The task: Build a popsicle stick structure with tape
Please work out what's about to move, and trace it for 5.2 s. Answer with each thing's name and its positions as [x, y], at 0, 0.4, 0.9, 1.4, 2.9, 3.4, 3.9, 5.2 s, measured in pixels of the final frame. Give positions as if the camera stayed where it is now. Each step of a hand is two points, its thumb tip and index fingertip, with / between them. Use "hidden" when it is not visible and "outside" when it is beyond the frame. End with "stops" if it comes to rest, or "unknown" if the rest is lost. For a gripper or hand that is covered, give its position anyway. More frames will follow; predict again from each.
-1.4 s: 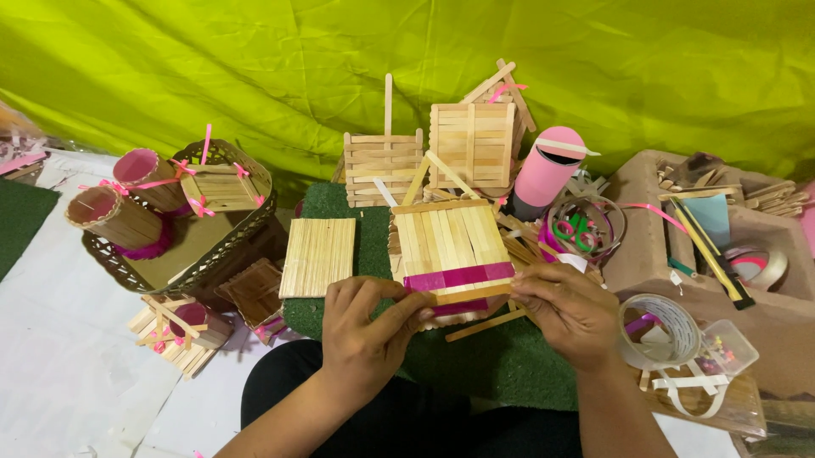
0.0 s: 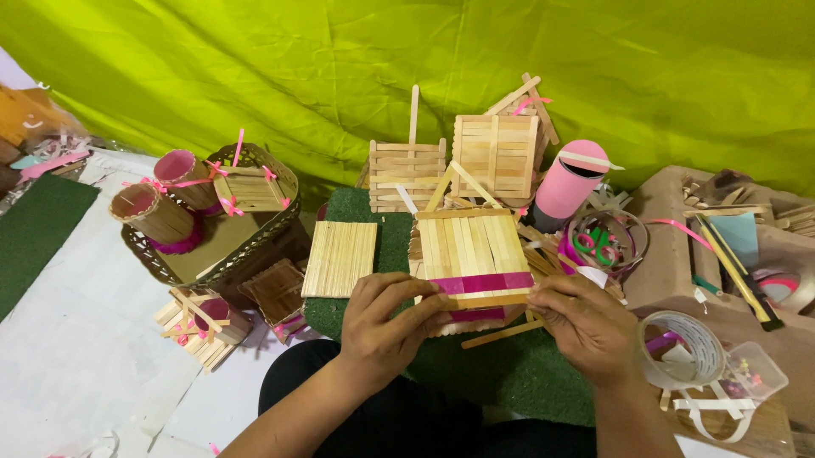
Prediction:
wooden popsicle stick: [488, 302] [488, 302] [488, 301] [488, 300] [476, 301] [472, 303] [469, 302] [465, 305]
left hand: [451, 315]/[445, 296] [460, 304]/[453, 296] [462, 304]/[451, 299] [464, 302]/[453, 297] [414, 314]/[412, 341] [476, 298]/[475, 321] [491, 295]/[484, 304] [511, 300]/[500, 309]

